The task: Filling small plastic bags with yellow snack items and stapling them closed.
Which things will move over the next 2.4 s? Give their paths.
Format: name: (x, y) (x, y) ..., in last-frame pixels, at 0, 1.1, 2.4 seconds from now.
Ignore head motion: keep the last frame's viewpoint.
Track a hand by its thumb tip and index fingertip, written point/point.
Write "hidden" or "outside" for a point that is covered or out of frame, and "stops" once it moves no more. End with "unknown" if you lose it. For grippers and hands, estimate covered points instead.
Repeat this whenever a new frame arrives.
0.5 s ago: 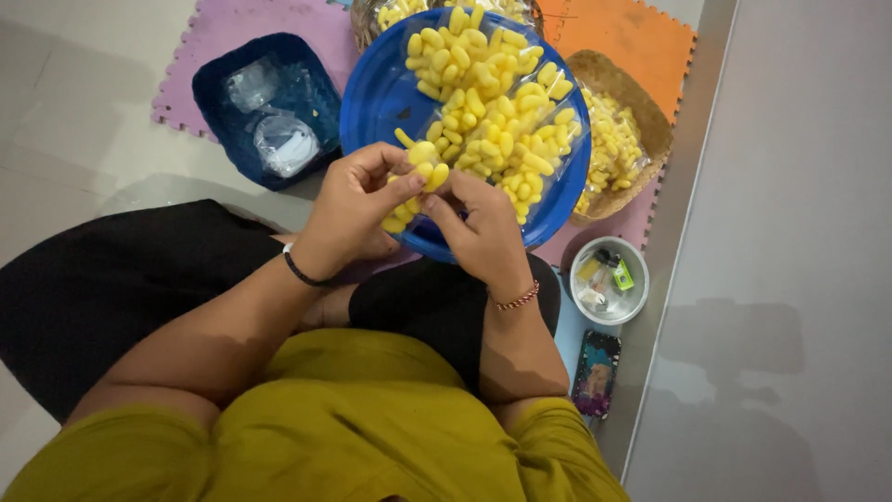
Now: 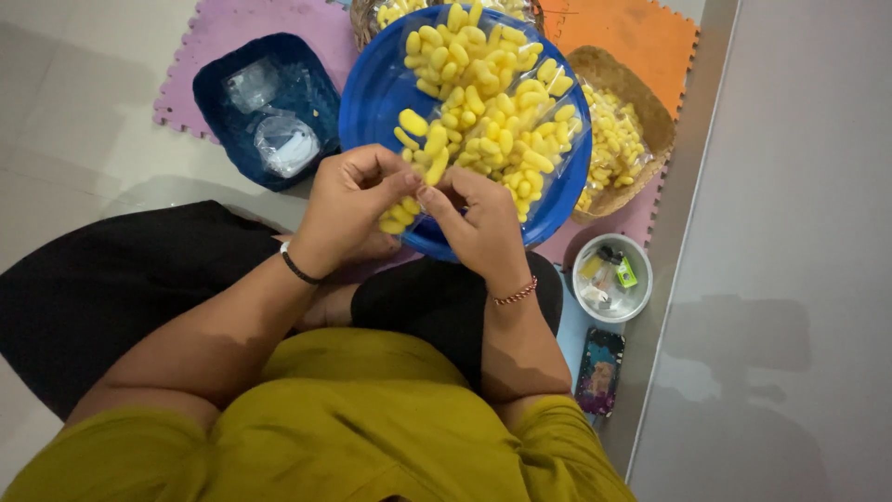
left hand: (417, 171)/(409, 171) (420, 173)/(420, 158) (402, 190)/(404, 178)
right hand: (427, 187)/(431, 207) (431, 184)/(443, 185) (417, 226)/(424, 185)

